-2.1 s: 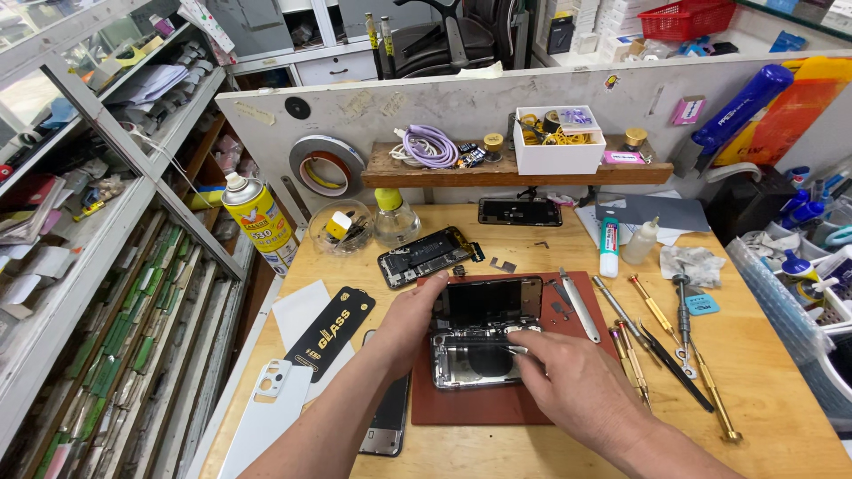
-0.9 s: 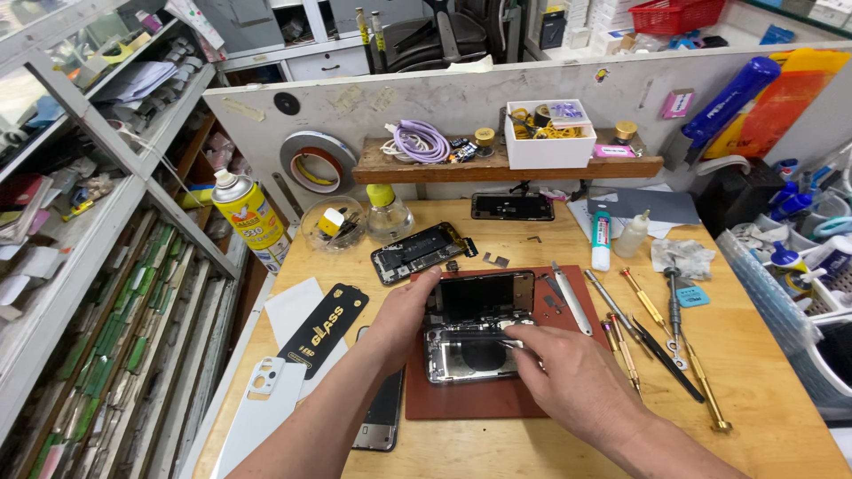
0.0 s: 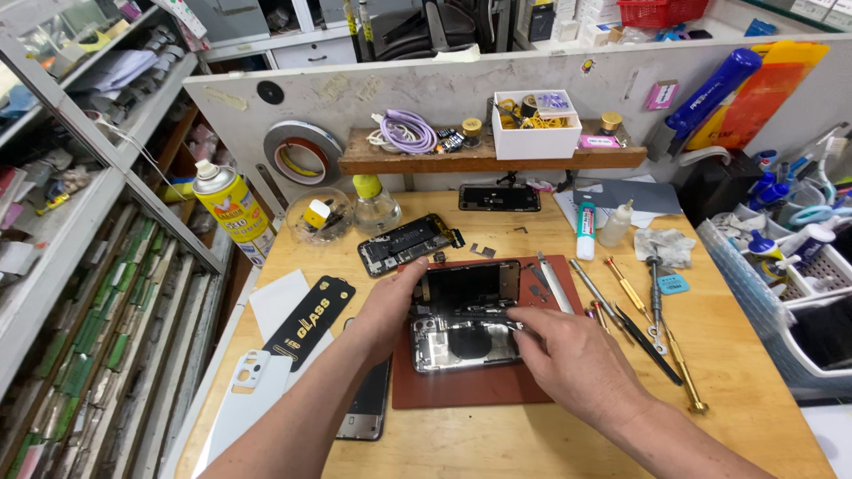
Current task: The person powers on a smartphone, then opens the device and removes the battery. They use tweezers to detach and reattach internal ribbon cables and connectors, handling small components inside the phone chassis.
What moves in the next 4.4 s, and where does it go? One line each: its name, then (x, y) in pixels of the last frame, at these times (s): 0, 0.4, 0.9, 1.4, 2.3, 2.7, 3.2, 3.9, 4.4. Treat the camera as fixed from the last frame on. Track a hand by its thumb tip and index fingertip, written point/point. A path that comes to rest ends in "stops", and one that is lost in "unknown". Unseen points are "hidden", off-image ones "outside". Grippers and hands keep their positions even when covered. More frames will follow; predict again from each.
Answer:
flat black phone battery: (473, 317) (603, 307) (710, 314) (701, 326) stops
thin silvery-white strip: hidden hidden hidden hidden (555, 337) (554, 332) (553, 334) (557, 342) (579, 369)
right hand: (519, 333)/(511, 311) (638, 339)/(640, 314) (741, 347)/(744, 328) (719, 354)/(726, 335) (556, 346)/(562, 339) (555, 345)/(564, 330) (564, 347)/(564, 334) (572, 352)/(561, 334) (563, 311)/(583, 299)

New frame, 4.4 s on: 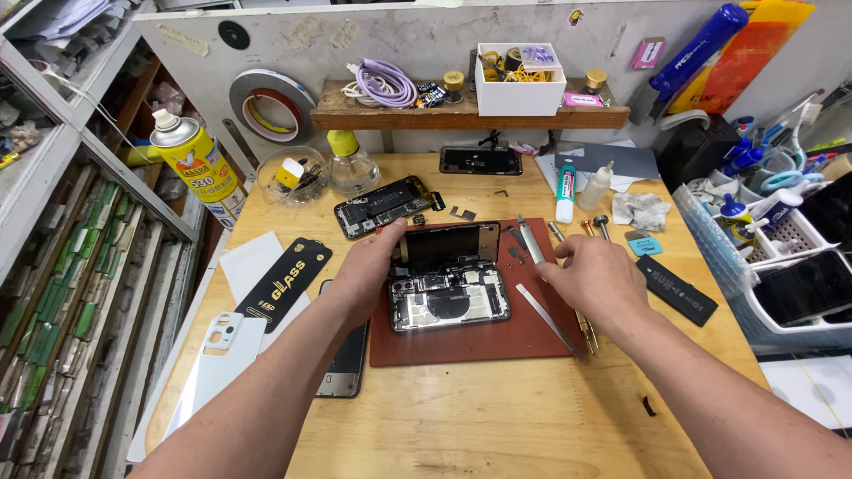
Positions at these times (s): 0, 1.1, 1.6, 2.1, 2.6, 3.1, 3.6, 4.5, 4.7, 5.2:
opened smartphone with hinged screen: (447, 282) (451, 284) (451, 284) (452, 286) (453, 294) (452, 296) (454, 296) (474, 297) stops
small dual-lens camera module: (418, 220) (418, 220) (418, 220) (418, 220) (418, 220) (418, 220) (418, 221) (455, 202) (458, 206) (458, 211)
left hand: (400, 220)/(423, 237) (406, 226)/(424, 244) (409, 233)/(415, 254) (409, 229)/(421, 248) (418, 261)/(423, 269) (436, 285)/(420, 263) (425, 228)/(423, 221) (438, 216)/(448, 223) (444, 221)/(453, 229) (438, 234)/(449, 241)
right hand: (541, 272)/(561, 261) (534, 254)/(529, 223) (502, 245)/(498, 227) (515, 253)/(514, 248) (499, 266)/(508, 233) (497, 313)/(502, 290) (501, 321)/(507, 302) (456, 217)/(450, 212) (462, 224)/(456, 218) (462, 225)/(457, 227)

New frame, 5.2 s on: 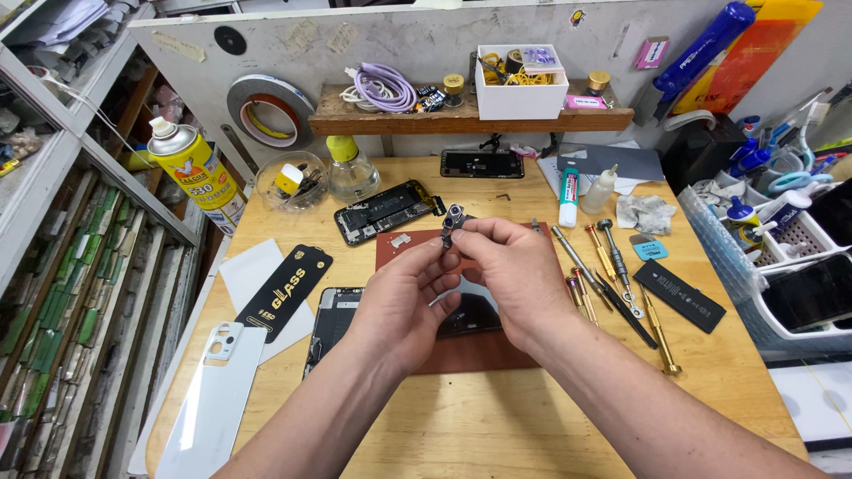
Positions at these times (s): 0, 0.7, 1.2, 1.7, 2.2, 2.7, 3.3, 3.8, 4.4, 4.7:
opened smartphone with hinged screen: (471, 310) (471, 310) (471, 310) (471, 310) (471, 310) (460, 304) (462, 303) (447, 297) (432, 292) (431, 292)
small dual-lens camera module: (453, 218) (461, 206) (457, 209) (452, 209) (457, 206) (475, 232) (493, 248) (502, 242) (438, 279) (447, 286)
left hand: (434, 241)/(445, 248) (403, 233)/(428, 250) (440, 242)/(430, 221) (419, 229)/(426, 233) (447, 238)/(452, 241) (435, 353)/(437, 270) (432, 333)/(438, 273) (426, 256)/(422, 271) (413, 250)/(424, 257) (414, 241)/(424, 252)
right hand: (457, 232)/(452, 233) (467, 223)/(461, 226) (465, 221)/(455, 227) (463, 223)/(458, 217) (474, 227)/(467, 220) (490, 246)/(486, 238) (510, 266)/(507, 257) (518, 259)/(515, 251) (459, 288)/(457, 281) (469, 295)/(465, 286)

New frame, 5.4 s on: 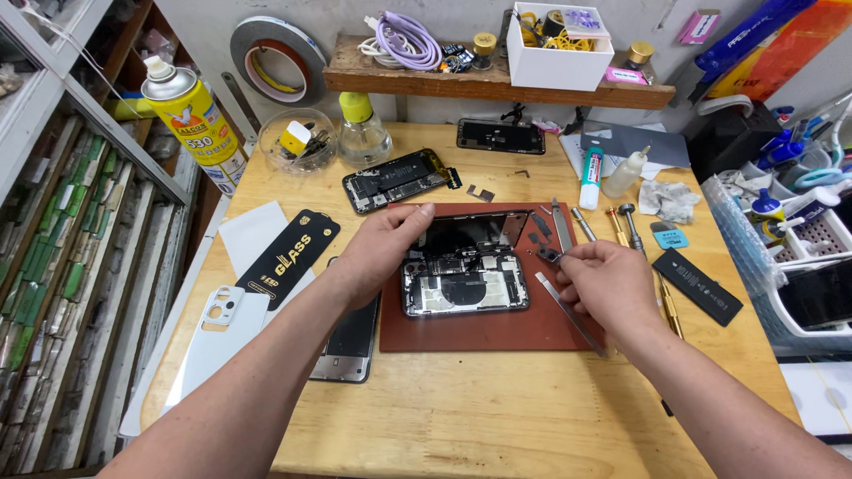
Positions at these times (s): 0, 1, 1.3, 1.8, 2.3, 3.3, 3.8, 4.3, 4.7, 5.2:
opened smartphone with hinged screen: (463, 269) (447, 267) (447, 268) (447, 268) (449, 268) (459, 267) (462, 268) (451, 266) (443, 262) (443, 262)
small dual-lens camera module: (549, 257) (545, 259) (545, 259) (545, 259) (545, 259) (542, 258) (546, 250) (440, 284) (414, 278) (415, 278)
right hand: (564, 260)/(562, 265) (456, 278)/(449, 257) (463, 282)/(450, 261) (461, 282)/(440, 254) (460, 280)/(452, 256) (556, 272)/(564, 257) (558, 269)/(567, 264) (456, 289)/(457, 282) (434, 278)/(432, 277) (437, 278)/(430, 274)

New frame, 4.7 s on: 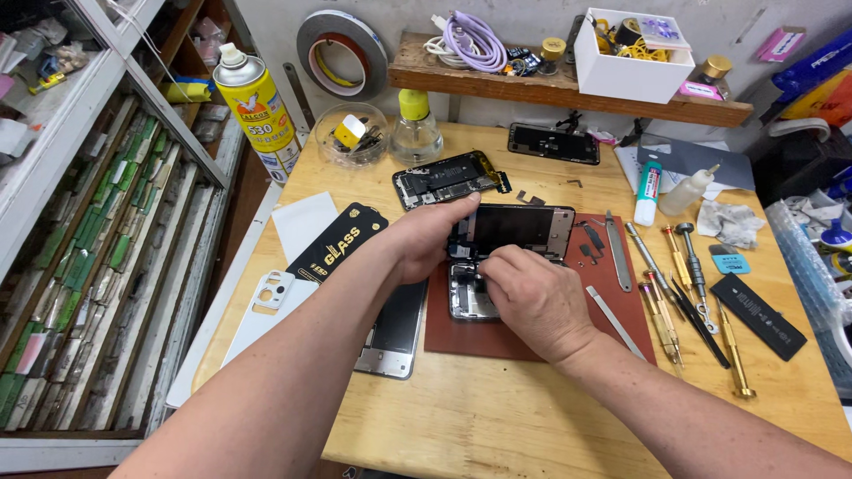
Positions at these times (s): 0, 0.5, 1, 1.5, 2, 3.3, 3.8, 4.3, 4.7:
opened smartphone with hinged screen: (499, 259) (501, 259) (503, 258) (502, 258) (503, 259) (512, 262) stops
right hand: (490, 275)/(488, 273) (491, 275)/(485, 271) (489, 283)/(472, 272) (479, 282)/(474, 271) (481, 272)/(477, 266) (472, 290)/(465, 275) (475, 303)/(464, 273) (506, 294)/(500, 278) (498, 298)/(485, 278)

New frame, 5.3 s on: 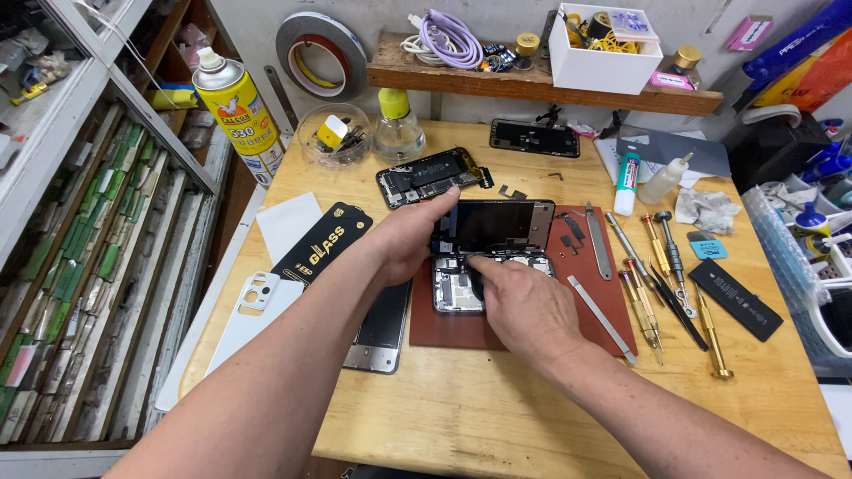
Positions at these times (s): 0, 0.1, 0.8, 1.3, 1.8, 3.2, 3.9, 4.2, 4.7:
right hand: (491, 283)/(475, 263) (489, 284)/(473, 261) (480, 299)/(470, 282) (479, 299)/(472, 288) (478, 299)/(483, 296) (507, 303)/(501, 303) (512, 303)/(504, 297) (508, 302)/(500, 297) (503, 277)/(497, 260)

